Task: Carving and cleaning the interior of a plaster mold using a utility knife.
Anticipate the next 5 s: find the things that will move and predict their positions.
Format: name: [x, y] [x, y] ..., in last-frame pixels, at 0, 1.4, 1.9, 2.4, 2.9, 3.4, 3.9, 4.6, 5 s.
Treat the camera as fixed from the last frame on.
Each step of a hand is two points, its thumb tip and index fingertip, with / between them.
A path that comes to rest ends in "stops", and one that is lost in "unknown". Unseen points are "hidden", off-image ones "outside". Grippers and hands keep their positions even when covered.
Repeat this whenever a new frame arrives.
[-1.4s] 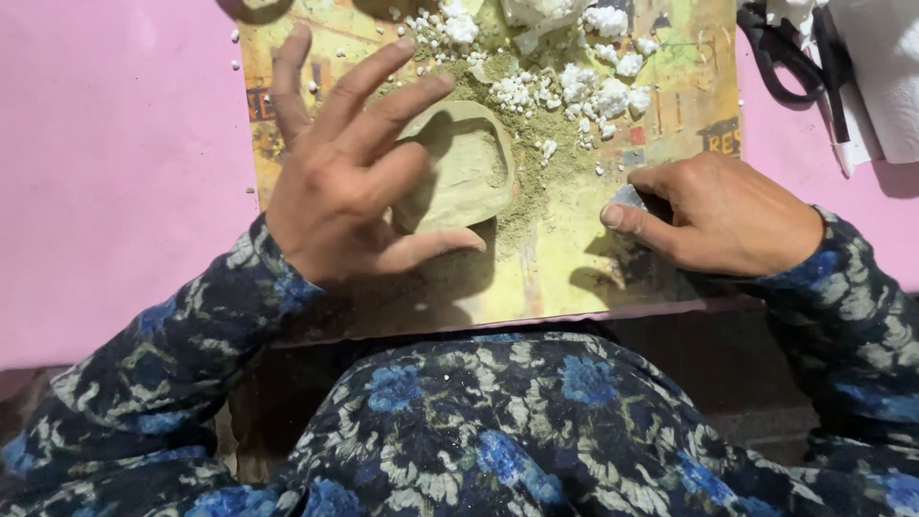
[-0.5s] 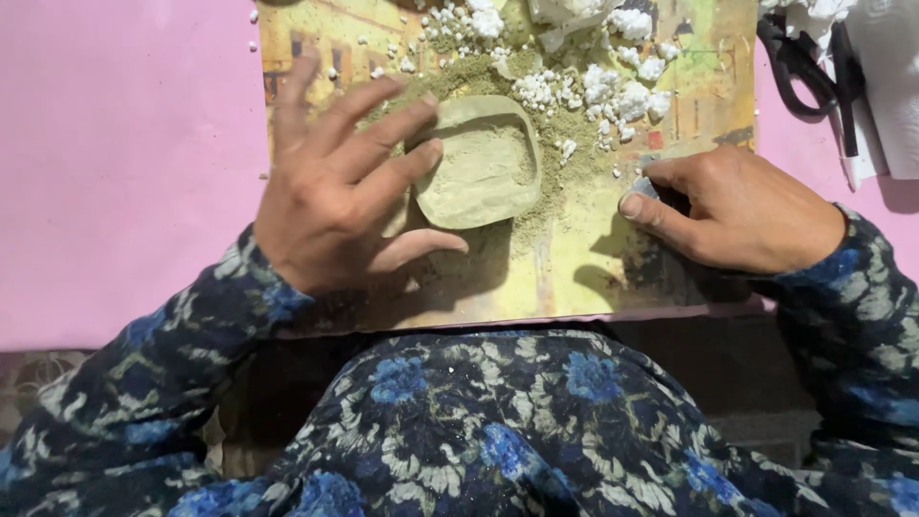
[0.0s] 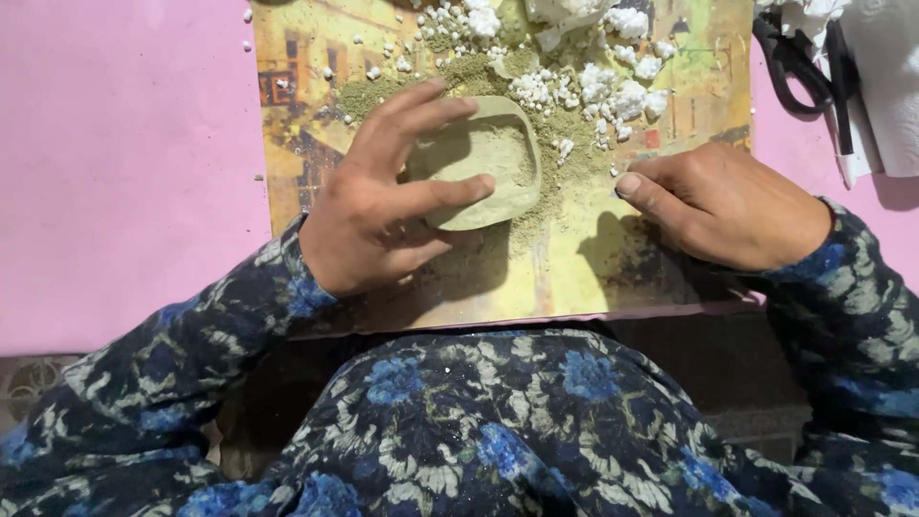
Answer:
pale green plaster mold: [477, 161] [478, 146] [483, 170] [481, 118] [489, 159] [503, 168] [518, 176] [531, 160] [535, 160]
red utility knife: hidden hidden hidden hidden [644, 155] [882, 132] [879, 116] [886, 48] [893, 68]
left hand: [468, 248]/[491, 195] [447, 213]/[491, 76] [490, 161]/[524, 105] [465, 189]/[527, 23] [474, 234]/[524, 93] [457, 232]/[559, 118] [476, 236]/[561, 128] [488, 219]/[580, 111] [494, 216]/[576, 103]
right hand: [627, 186]/[652, 207] [678, 163]/[706, 198] [684, 162]/[715, 197] [681, 159]/[710, 197] [662, 153]/[674, 161] [632, 139]/[672, 142] [592, 119]/[632, 105] [605, 85]/[633, 87] [591, 82]/[640, 88]

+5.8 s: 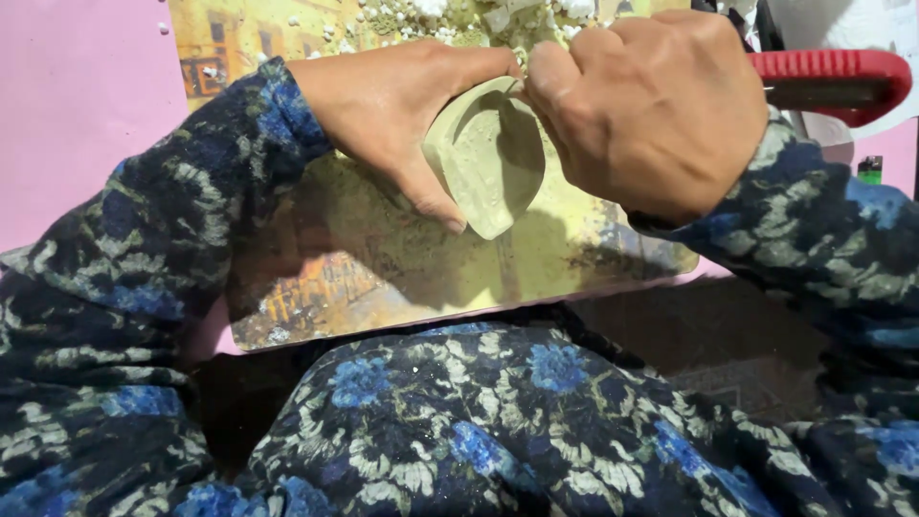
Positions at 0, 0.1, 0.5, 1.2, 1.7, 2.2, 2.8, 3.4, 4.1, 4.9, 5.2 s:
red utility knife: [818, 82] [817, 88] [811, 94] [808, 109] [802, 115] [795, 114] [790, 104] [788, 122] [790, 157] [780, 120] [771, 125]
right hand: [529, 87]/[579, 85] [528, 96]/[572, 88] [530, 95]/[574, 88] [549, 117]/[591, 116] [554, 132]/[586, 122] [549, 131]/[585, 123] [546, 125]/[593, 125] [545, 141]/[593, 136] [564, 177]/[591, 157] [540, 134]/[584, 130] [537, 139]/[585, 136]

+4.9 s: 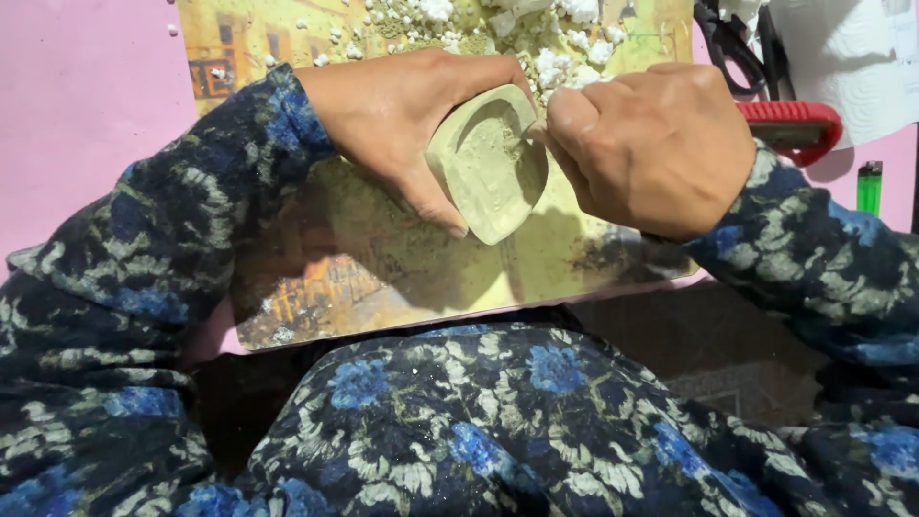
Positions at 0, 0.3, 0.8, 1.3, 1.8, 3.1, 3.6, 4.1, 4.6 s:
pale green plaster mold: [487, 162] [486, 163] [486, 165] [488, 166] [488, 165] [484, 165] [483, 167] [479, 169] [470, 190]
red utility knife: [785, 125] [776, 130] [763, 156] [749, 168] [763, 160] [728, 171] [716, 181] [708, 178] [548, 180]
left hand: [453, 226]/[520, 114] [449, 224]/[521, 112] [450, 229]/[519, 116] [451, 230]/[528, 109] [453, 224]/[515, 103] [451, 225]/[514, 108] [450, 227]/[516, 107] [452, 230]/[511, 117] [430, 253]/[520, 145]
right hand: [545, 136]/[589, 132] [542, 140]/[590, 138] [534, 150]/[584, 147] [530, 125]/[575, 127] [539, 114]/[586, 127] [522, 119]/[573, 132] [523, 115]/[564, 136] [510, 123]/[549, 129] [555, 176]/[595, 198]

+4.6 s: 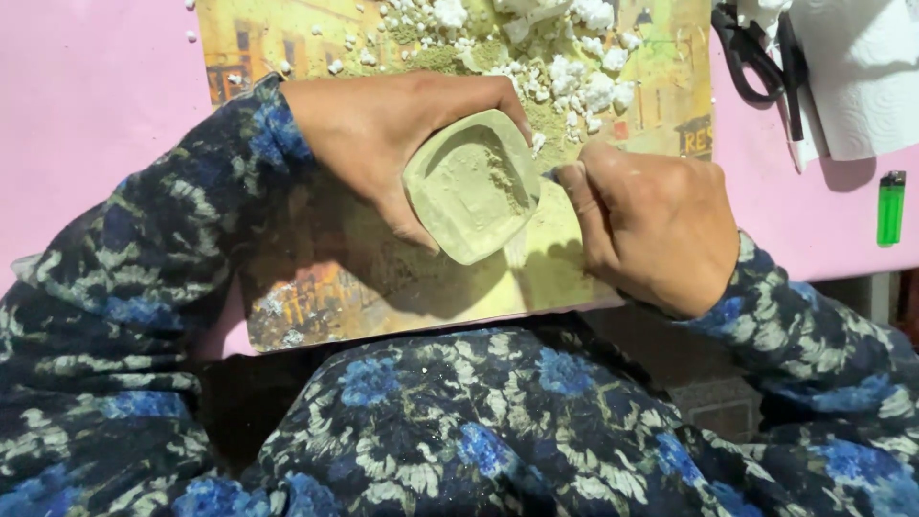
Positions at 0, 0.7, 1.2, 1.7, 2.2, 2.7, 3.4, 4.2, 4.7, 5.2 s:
pale green plaster mold: [471, 185] [480, 188] [481, 185] [482, 186] [483, 186] stops
red utility knife: [551, 175] [756, 230] [762, 189] [771, 203] [777, 218] [773, 230] [785, 228] [770, 220] [775, 216] [765, 229]
left hand: [429, 248]/[523, 139] [449, 253]/[518, 141] [449, 250]/[516, 137] [447, 247]/[522, 136] [452, 250]/[519, 138] [461, 253]/[522, 140] stops
right hand: [559, 172]/[599, 195] [544, 198]/[576, 204] [536, 172]/[576, 170] [552, 182]/[584, 178] [563, 190]/[591, 192] [573, 194]/[592, 198] [567, 203]/[596, 202] [555, 195]/[586, 199] [556, 187]/[595, 195] [563, 209]/[596, 209]

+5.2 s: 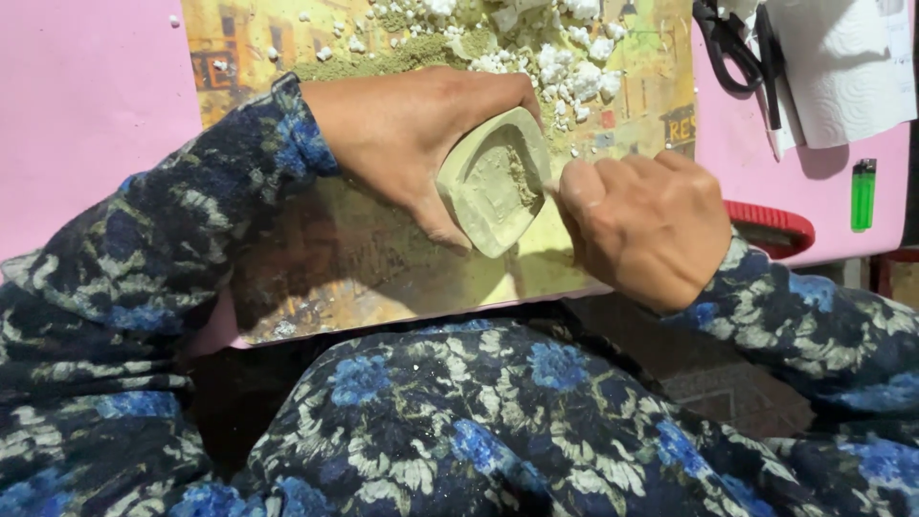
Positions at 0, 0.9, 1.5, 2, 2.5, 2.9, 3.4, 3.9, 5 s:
pale green plaster mold: [492, 181] [493, 180] [492, 181] [492, 179] [492, 182] [437, 148] [399, 5] [458, 148] [453, 150]
red utility knife: [765, 225] [755, 229] [750, 220] [757, 234] [764, 235] [777, 228] [761, 223] [569, 165] [574, 166]
left hand: [462, 244]/[525, 135] [467, 244]/[526, 137] [466, 244]/[524, 137] [466, 244]/[525, 134] [468, 247]/[523, 139] [420, 238]/[465, 71] [450, 108]/[503, 89] [463, 233]/[457, 55] [419, 160]/[399, 154]
right hand: [565, 202]/[597, 202] [556, 199]/[592, 209] [555, 175]/[592, 187] [547, 199]/[594, 200] [549, 193]/[593, 211] [589, 170]/[615, 187] [577, 168]/[601, 183] [583, 163]/[603, 176] [590, 162]/[605, 177]

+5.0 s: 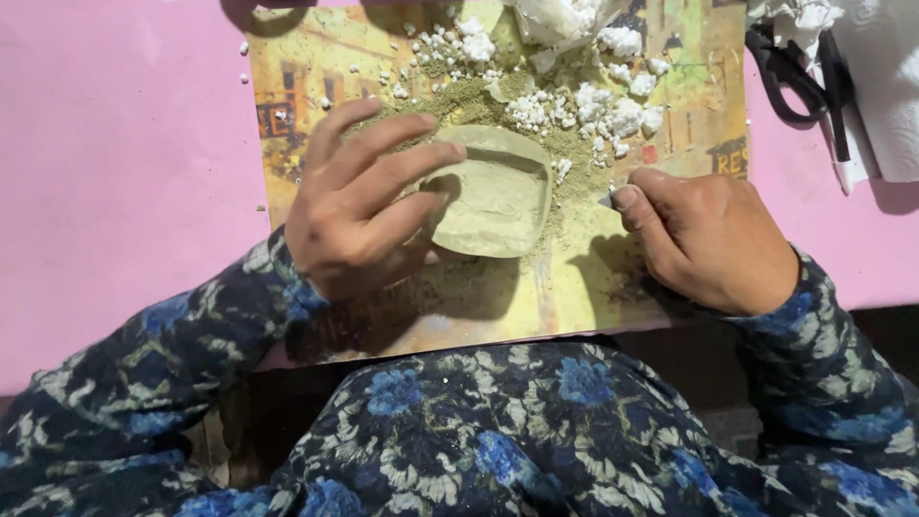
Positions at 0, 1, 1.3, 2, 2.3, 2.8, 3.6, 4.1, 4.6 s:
pale green plaster mold: [485, 191] [484, 184] [485, 180] [484, 177] [496, 190] [477, 180] [536, 196] stops
red utility knife: [607, 201] [611, 208] [609, 207] [610, 209] [611, 210] [617, 205] [879, 159] [885, 178] [878, 176]
left hand: [454, 200]/[436, 195] [431, 191]/[425, 183] [427, 174]/[430, 154] [533, 259]/[531, 171] [531, 257]/[531, 159] [476, 266]/[474, 77] [535, 264]/[549, 138] stops
right hand: [623, 198]/[641, 211] [627, 204]/[643, 216] [628, 204]/[640, 214] [627, 205]/[639, 215] [627, 207]/[642, 219] [636, 201]/[649, 213] [628, 168]/[654, 173] [624, 169]/[650, 175] [629, 180]/[645, 176]

